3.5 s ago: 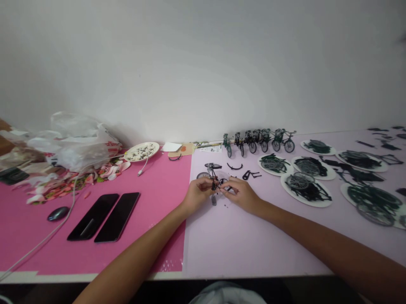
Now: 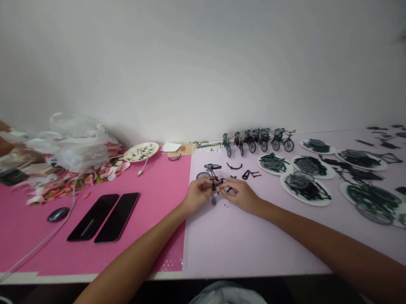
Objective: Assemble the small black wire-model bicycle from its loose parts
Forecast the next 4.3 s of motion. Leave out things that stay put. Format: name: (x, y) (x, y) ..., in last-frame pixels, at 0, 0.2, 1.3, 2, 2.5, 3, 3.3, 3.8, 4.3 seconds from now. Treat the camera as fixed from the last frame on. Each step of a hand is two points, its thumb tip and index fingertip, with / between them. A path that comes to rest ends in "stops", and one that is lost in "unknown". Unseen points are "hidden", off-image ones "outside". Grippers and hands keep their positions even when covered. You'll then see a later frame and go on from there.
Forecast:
small black screwdriver: (228, 191) (228, 191) (226, 180) (227, 180) (226, 184) stops
left hand: (220, 190)/(215, 187) (220, 189)/(215, 188) (215, 186)/(216, 182) stops
right hand: (220, 190)/(219, 191) (220, 190)/(220, 191) (225, 181)/(224, 185) (225, 182)/(224, 185) (225, 182)/(227, 190) (225, 186)/(226, 186) (225, 184)/(230, 191) (224, 187)/(225, 188) (224, 186)/(227, 189)

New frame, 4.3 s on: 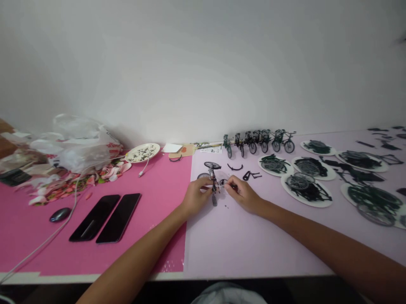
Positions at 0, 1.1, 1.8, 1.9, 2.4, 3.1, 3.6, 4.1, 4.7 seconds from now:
right hand: (225, 186)/(228, 190) (227, 183)/(229, 183) (228, 184)/(230, 183) (228, 183)/(231, 184) (229, 181)/(231, 184) (229, 183)/(230, 182) (228, 180)/(234, 187) (228, 183)/(230, 184) (228, 181)/(233, 188)

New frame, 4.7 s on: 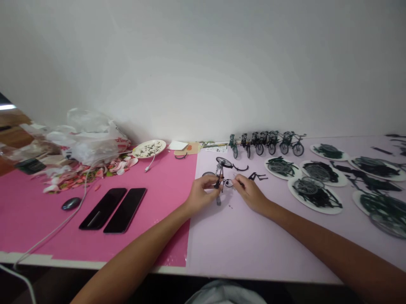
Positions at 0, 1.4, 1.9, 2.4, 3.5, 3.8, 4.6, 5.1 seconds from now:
partly assembled black model bicycle: (219, 171) (220, 171) (221, 171) (220, 171) (219, 171) (220, 172) (219, 172) (207, 170)
left hand: (224, 187)/(222, 182) (225, 188)/(222, 183) (226, 189)/(223, 183) (225, 188)/(222, 183) (224, 187)/(222, 183) (225, 187)/(222, 183) (224, 186)/(222, 183) (211, 175)/(204, 175)
right hand: (233, 181)/(238, 188) (233, 180)/(238, 188) (233, 180)/(239, 189) (232, 181)/(236, 186) (234, 181)/(232, 178) stops

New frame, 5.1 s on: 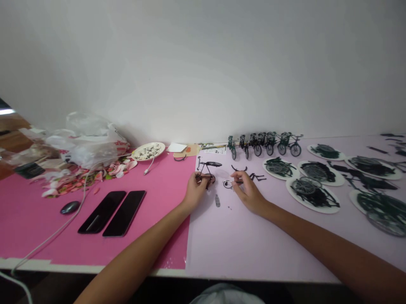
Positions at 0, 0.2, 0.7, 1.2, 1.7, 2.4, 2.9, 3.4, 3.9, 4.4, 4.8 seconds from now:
partly assembled black model bicycle: (206, 171) (205, 171) (205, 171) (205, 171) (206, 172) (206, 171) (206, 172) (208, 172) (216, 174) stops
small black screwdriver: (234, 182) (234, 183) (229, 189) stops
left hand: (210, 176)/(203, 177) (210, 176)/(201, 177) (211, 176)/(200, 176) (212, 177)/(201, 177) (212, 177)/(201, 177) (212, 178)/(201, 177) (212, 178)/(202, 178) (214, 179)/(203, 179) (217, 184)/(212, 182) stops
right hand: (233, 183)/(232, 177) (233, 183)/(231, 180) (227, 190)/(226, 192) (226, 191)/(226, 190) (240, 180)/(235, 177) (231, 186)/(229, 190) (233, 184)/(233, 188) (240, 178)/(236, 183) (233, 182)/(234, 188) (230, 183)/(231, 188) (228, 183)/(230, 189)

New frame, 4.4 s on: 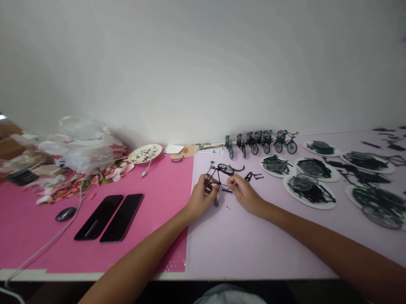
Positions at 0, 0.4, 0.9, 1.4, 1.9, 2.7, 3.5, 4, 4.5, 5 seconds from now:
partly assembled black model bicycle: (216, 175) (215, 174) (215, 174) (217, 176) (217, 177) (208, 172) (208, 172) stops
small black screwdriver: (226, 191) (226, 191) (226, 191) (226, 191) (226, 191) (227, 190) (228, 183) stops
left hand: (217, 186)/(213, 183) (218, 185)/(212, 183) (220, 184)/(210, 183) (221, 187)/(213, 185) (224, 187)/(212, 185) (217, 182)/(204, 181) (216, 182)/(205, 182) (217, 183)/(207, 182) (216, 185)/(208, 182) (217, 185)/(211, 180)
right hand: (228, 183)/(229, 188) (226, 183)/(228, 188) (227, 182)/(228, 186) (226, 184)/(227, 187) (226, 183)/(228, 185) (226, 188)/(227, 190) (228, 184)/(227, 184) (228, 184)/(226, 185) (229, 185)/(226, 188) (228, 184)/(222, 183)

